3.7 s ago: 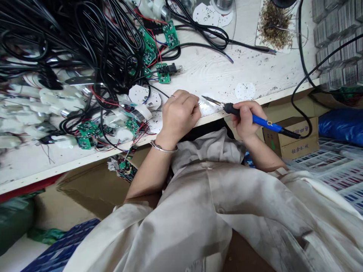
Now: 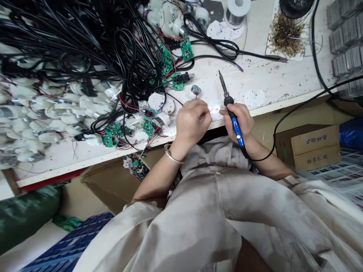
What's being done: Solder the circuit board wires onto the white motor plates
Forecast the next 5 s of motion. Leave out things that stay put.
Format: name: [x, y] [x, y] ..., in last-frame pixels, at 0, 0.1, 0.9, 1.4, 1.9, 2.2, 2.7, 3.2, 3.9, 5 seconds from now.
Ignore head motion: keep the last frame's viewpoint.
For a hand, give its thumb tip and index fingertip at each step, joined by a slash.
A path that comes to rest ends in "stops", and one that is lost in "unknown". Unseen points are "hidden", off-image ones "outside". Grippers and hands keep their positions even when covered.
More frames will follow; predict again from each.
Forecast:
blue soldering iron: [234, 118] [233, 119] [260, 120] [261, 119] [261, 119] [260, 119] [260, 119] [263, 118] hidden [248, 97]
left hand: [207, 112]/[209, 115] [206, 113]/[208, 117] [205, 114]/[207, 120] [205, 115]/[207, 120] [205, 114]/[206, 119] [205, 115]/[208, 118] [206, 114]/[208, 118] [206, 115]/[208, 119] [203, 113]/[205, 115] [198, 86]/[188, 70]
right hand: [226, 117]/[225, 106] [225, 118]/[223, 106] [253, 109]/[241, 115] [255, 108]/[242, 114] [255, 108]/[243, 114] [253, 109]/[242, 114] [253, 107]/[242, 114] [259, 106]/[247, 113] unknown

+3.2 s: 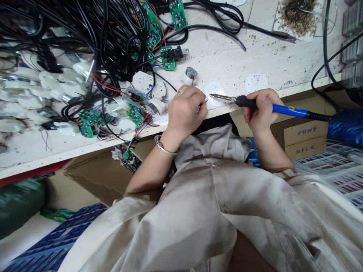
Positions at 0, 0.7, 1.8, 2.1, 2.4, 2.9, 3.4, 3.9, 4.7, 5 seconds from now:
blue soldering iron: [265, 107] hidden [248, 84] [252, 83] [245, 82] [220, 93] [217, 98] [216, 95] [309, 56] [315, 55]
white round plate: [256, 84] hidden hidden hidden hidden [209, 99] [203, 98] [201, 100] [204, 93] [204, 93]
green circuit board with wires: [168, 58] [168, 58] [168, 58] [168, 58] [168, 58] [163, 73] hidden hidden hidden hidden
left hand: [202, 102]/[204, 107] [199, 100]/[201, 103] [193, 67]/[180, 45] [185, 87]/[176, 88] [158, 101]/[160, 106] [170, 81]/[172, 79] [181, 99]/[187, 101] [192, 97]/[192, 101] [192, 99]/[196, 101] [193, 101]/[195, 100]

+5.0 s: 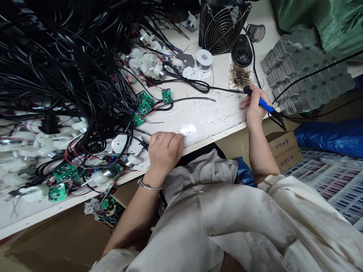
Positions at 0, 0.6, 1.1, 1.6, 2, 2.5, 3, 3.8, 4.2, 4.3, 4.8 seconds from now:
blue soldering iron: [259, 100] [230, 132] [225, 134] [225, 133] [226, 133] [221, 133] [225, 137] [225, 136] [208, 134] [205, 137] [208, 138]
left hand: [182, 138]/[183, 138] [183, 138]/[185, 138] [181, 139]/[184, 138] [181, 139]/[184, 138] [182, 139]/[183, 139] [180, 136]/[182, 139] [178, 132]/[182, 136] [179, 132]/[182, 136] [179, 132]/[181, 135] [180, 132]/[182, 134] [117, 143]/[121, 140]
right hand: [258, 87]/[248, 89] [223, 123]/[213, 129] [215, 127]/[206, 133] [215, 128]/[206, 133] [219, 125]/[208, 130] [215, 130]/[207, 126] [220, 129]/[209, 133] [219, 130]/[209, 131] [202, 140]/[197, 127] [200, 140]/[194, 131] [202, 139]/[197, 131]

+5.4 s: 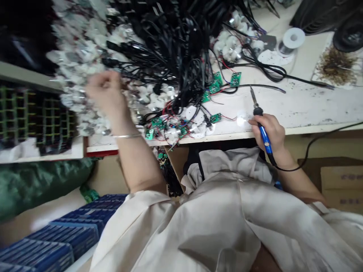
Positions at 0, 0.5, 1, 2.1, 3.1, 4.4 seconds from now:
blue soldering iron: [261, 128] [261, 125] [262, 125] [282, 133] [288, 131] outside
right hand: [253, 127]/[252, 117] [254, 124]/[252, 114] [255, 124]/[251, 114] [277, 124]/[264, 125] [284, 122]/[270, 123] outside/[356, 80]

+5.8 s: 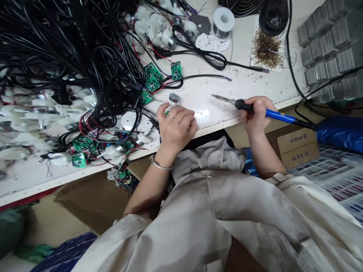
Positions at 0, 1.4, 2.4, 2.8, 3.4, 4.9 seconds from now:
blue soldering iron: [260, 111] [251, 114] [252, 115] [263, 103] [239, 59] [245, 109]
white round plate: [201, 113] [201, 113] [140, 90] [110, 137] stops
small motor with white mount: [174, 99] [174, 99] [140, 132] hidden hidden hidden
left hand: [192, 118]/[194, 121] [192, 118]/[194, 121] [119, 113]/[117, 110] [136, 117]/[137, 110] [161, 96]/[164, 101] [199, 107]/[185, 90]
right hand: [259, 97]/[244, 102] [246, 104]/[231, 109] [250, 106]/[242, 101] [257, 97]/[259, 85] [225, 52]/[224, 47] [236, 105]/[236, 98]

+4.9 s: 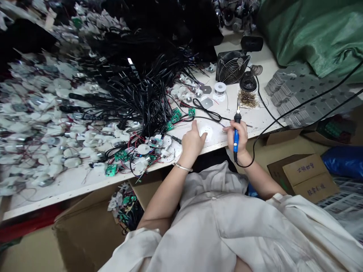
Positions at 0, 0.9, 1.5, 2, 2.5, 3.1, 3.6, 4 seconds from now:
blue soldering iron: [237, 132] [215, 133] [211, 136] [208, 134] [218, 140] [222, 142] [222, 142] [225, 139]
white round plate: [206, 132] [206, 133] [202, 135] [199, 137] stops
left hand: [205, 134]/[195, 123] [181, 122]/[186, 124] [186, 130]/[188, 132] [188, 134]/[190, 138] [191, 134]/[193, 138] stops
right hand: [230, 130]/[229, 125] [207, 142]/[206, 129] [202, 143]/[204, 129] [199, 145]/[198, 130] [214, 144]/[208, 131] [214, 136]/[209, 140] [214, 136]/[209, 140] [222, 134]/[216, 134]

